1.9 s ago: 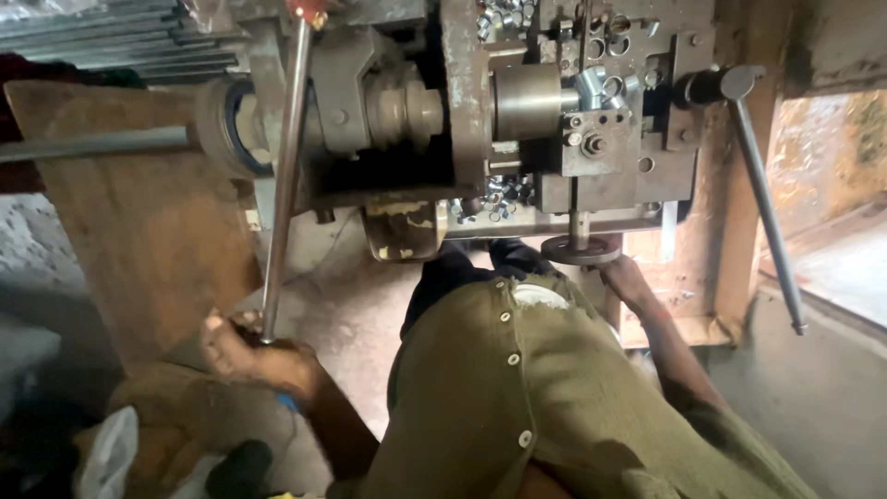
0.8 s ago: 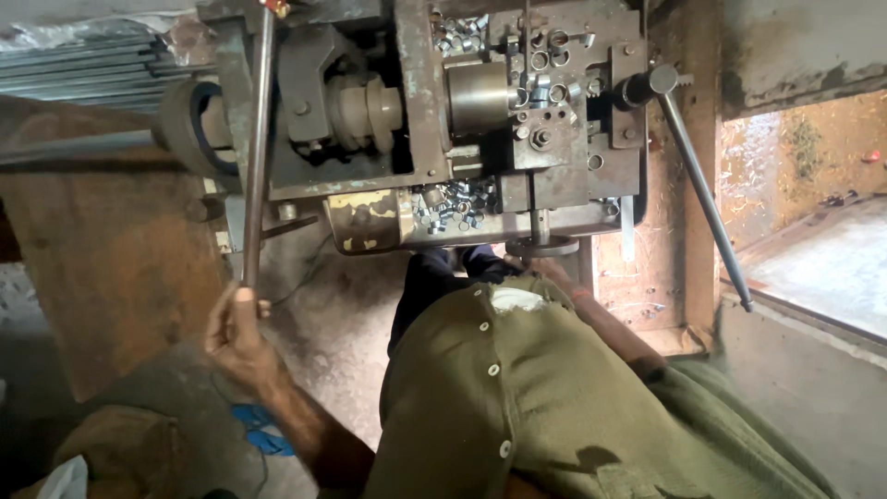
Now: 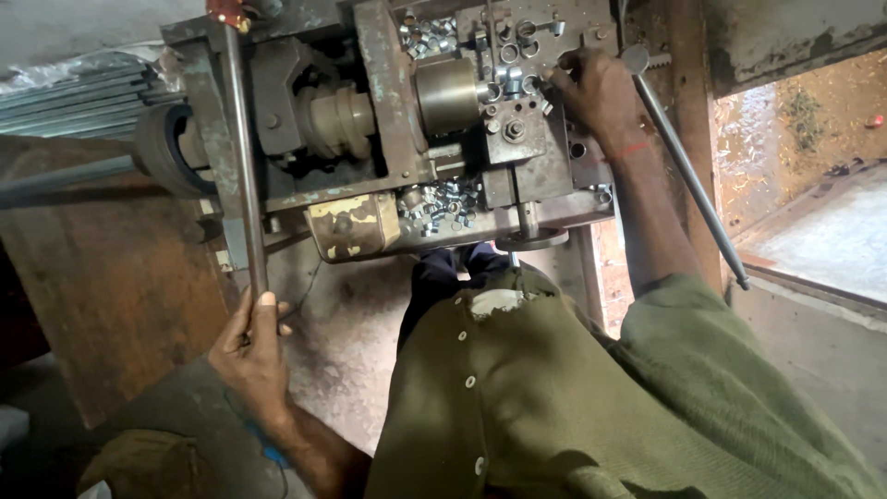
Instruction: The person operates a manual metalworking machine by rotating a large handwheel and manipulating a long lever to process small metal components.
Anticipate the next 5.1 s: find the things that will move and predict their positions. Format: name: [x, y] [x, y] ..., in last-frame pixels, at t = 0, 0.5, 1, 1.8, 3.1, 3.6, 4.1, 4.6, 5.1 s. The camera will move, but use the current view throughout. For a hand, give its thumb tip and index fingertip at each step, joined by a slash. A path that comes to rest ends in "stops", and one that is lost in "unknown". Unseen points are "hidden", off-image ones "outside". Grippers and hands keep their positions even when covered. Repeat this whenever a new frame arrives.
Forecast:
long steel lever with knob end: [248, 173] [253, 177] [257, 175] [239, 164] [246, 174] [252, 178] [253, 171] [255, 179] [264, 185]
small shiny metal ring: hidden [497, 95] [565, 62] [569, 183] [520, 173] [521, 182] [530, 189] [500, 209] [479, 251]
left hand: [265, 298]/[253, 280] [271, 300]/[257, 284] [273, 299]/[257, 282] [269, 301]/[252, 285] [275, 307]/[256, 289] [276, 306]/[258, 289] [277, 303]/[260, 287] [266, 302]/[244, 299] [486, 272]/[487, 257]
right hand: [550, 72]/[567, 62] [511, 83]/[538, 67] [564, 71]/[564, 67] [579, 186]/[571, 191] [500, 191]/[560, 122] [507, 209]/[588, 102] [526, 201]/[559, 127] [502, 224]/[517, 213] [482, 263]/[481, 261]

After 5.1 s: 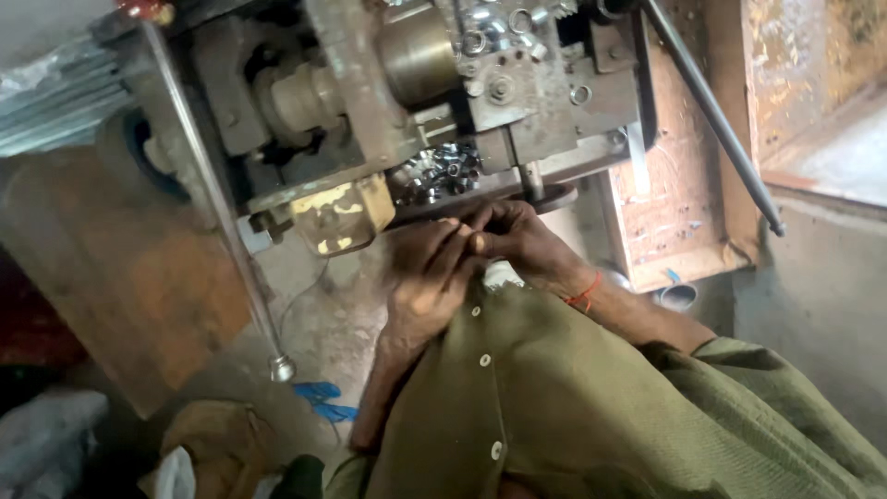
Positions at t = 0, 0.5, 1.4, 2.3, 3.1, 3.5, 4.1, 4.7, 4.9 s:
small shiny metal ring: [468, 233] [475, 219] [437, 237] [450, 237] [439, 203] [427, 202] [415, 211] [423, 210] [420, 205]
orange plastic handle: hidden hidden hidden [593, 162] [620, 112] [570, 132] [480, 191] [500, 182] [488, 176]
left hand: [477, 256]/[475, 243] [479, 234]/[473, 208] [425, 241]/[437, 226] [461, 250]/[455, 230] [427, 211]/[441, 190] [432, 220]/[418, 188] [411, 232]/[407, 184] [423, 223]/[407, 190] [419, 218]/[408, 186]
right hand: [474, 244]/[474, 241] [602, 179]/[592, 198] [554, 99]/[562, 92] [581, 160]/[574, 158] [599, 145]/[634, 105] [586, 161]/[591, 133] [513, 208]/[513, 179] [521, 197]/[520, 179] [519, 189]/[516, 170]

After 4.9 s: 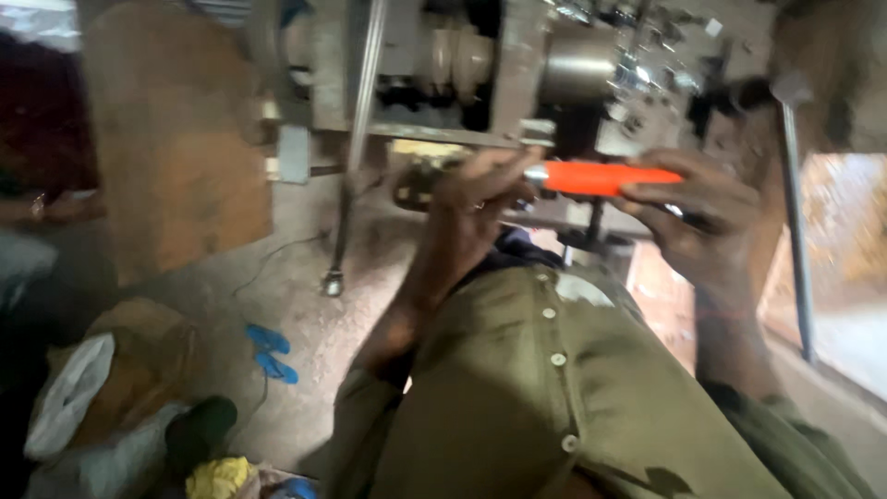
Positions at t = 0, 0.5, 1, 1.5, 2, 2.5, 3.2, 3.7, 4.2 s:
long steel lever with knob end: [359, 125] [359, 125] [359, 125] [359, 125] [359, 125] [359, 125] [359, 125] [359, 125] [404, 89]
small shiny metal ring: [535, 175] [522, 180] [537, 201] [555, 234] [553, 240] [499, 209] hidden hidden hidden
orange plastic handle: [607, 179] [569, 189] [586, 205] [559, 240] [557, 249] [646, 242] [636, 262] [679, 223] [679, 223]
left hand: [524, 187]/[537, 151] [527, 190]/[528, 156] [547, 224]/[540, 187] [564, 256]/[566, 222] [563, 262]/[564, 234] [503, 221]/[506, 202] [505, 184]/[506, 182] [410, 215]/[416, 210] [371, 239]/[322, 199]
right hand: [623, 206]/[636, 185] [608, 204]/[612, 178] [610, 214]/[598, 180] [574, 234]/[569, 232] [571, 242]/[573, 237] [652, 218]/[651, 247] [627, 241]/[628, 233] [678, 249]/[689, 247] [675, 150]/[747, 60]

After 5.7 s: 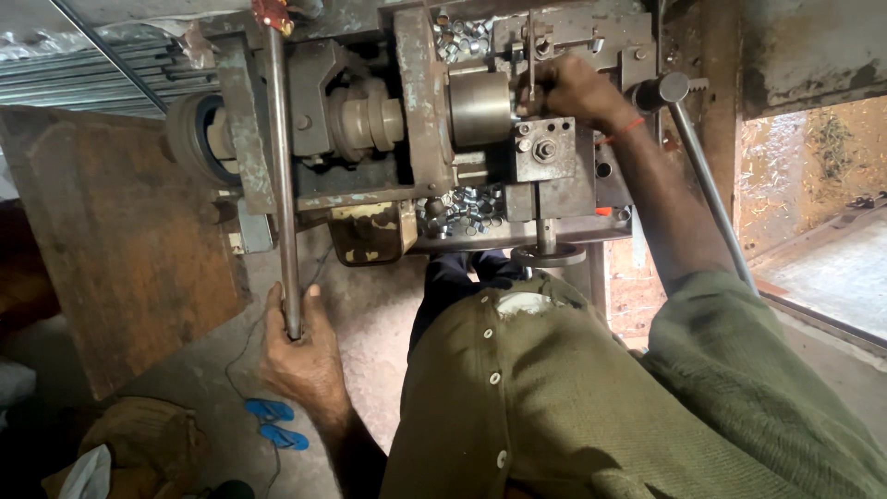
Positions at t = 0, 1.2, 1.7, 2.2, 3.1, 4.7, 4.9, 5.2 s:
long steel lever with knob end: [284, 183] [287, 184] [280, 180] [281, 178] [283, 176] [155, 339] [166, 338] [161, 359]
left hand: [314, 289]/[274, 287] [317, 294]/[287, 289] [322, 303]/[308, 303] [326, 299]/[307, 288] [316, 303]/[312, 289] [326, 279]/[306, 260] [334, 271]/[308, 250] [333, 256]/[310, 236]
right hand: [539, 98]/[520, 85] [538, 96]/[525, 93] outside [588, 73]/[587, 71] [602, 176]/[594, 154] unknown

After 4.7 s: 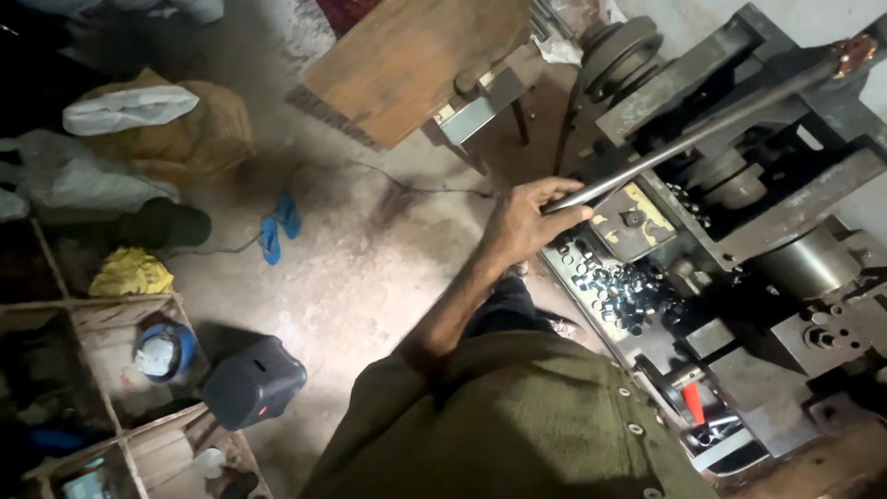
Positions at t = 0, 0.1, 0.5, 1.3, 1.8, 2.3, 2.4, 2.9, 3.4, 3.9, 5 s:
long steel lever with knob end: [693, 139] [681, 148] [651, 155] [587, 162] [587, 162] [587, 162] [587, 162] [587, 162] [587, 162] [587, 162] [688, 159]
left hand: [586, 216]/[582, 189] [591, 218]/[588, 185] [600, 210]/[599, 180] [344, 172]/[358, 159] [219, 195]/[230, 133] [209, 201]/[255, 127] [226, 197]/[270, 123] [227, 104]/[265, 61] [121, 93]/[146, 74] [256, 35]/[158, 30] [603, 260]/[580, 207]

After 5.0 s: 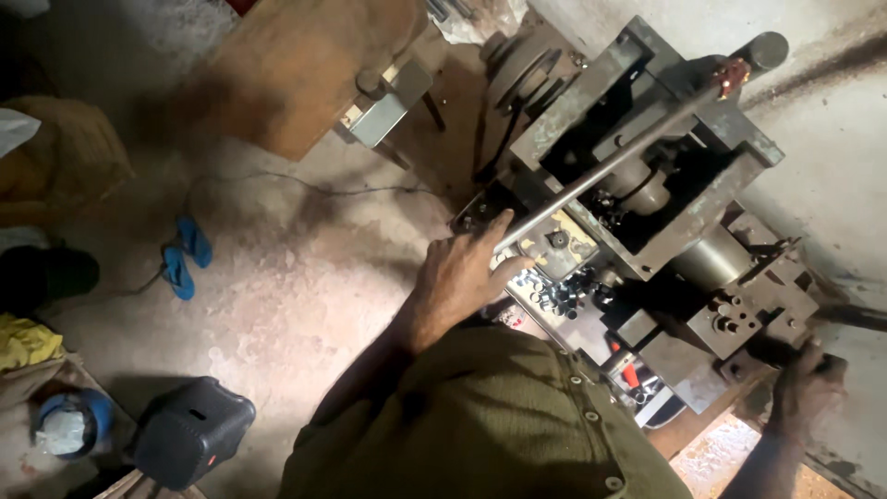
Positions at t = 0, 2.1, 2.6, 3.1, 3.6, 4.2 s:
long steel lever with knob end: [607, 166] [563, 224] [563, 224] [563, 224] [563, 224] hidden
left hand: [530, 262]/[506, 208] [382, 225]/[318, 225] [342, 340]/[367, 311] [246, 246]/[291, 275] outside outside
right hand: [813, 344]/[812, 358] [787, 384]/[810, 394] [785, 380]/[805, 387] [732, 401]/[769, 399] [686, 396]/[684, 418] [708, 407]/[696, 423]

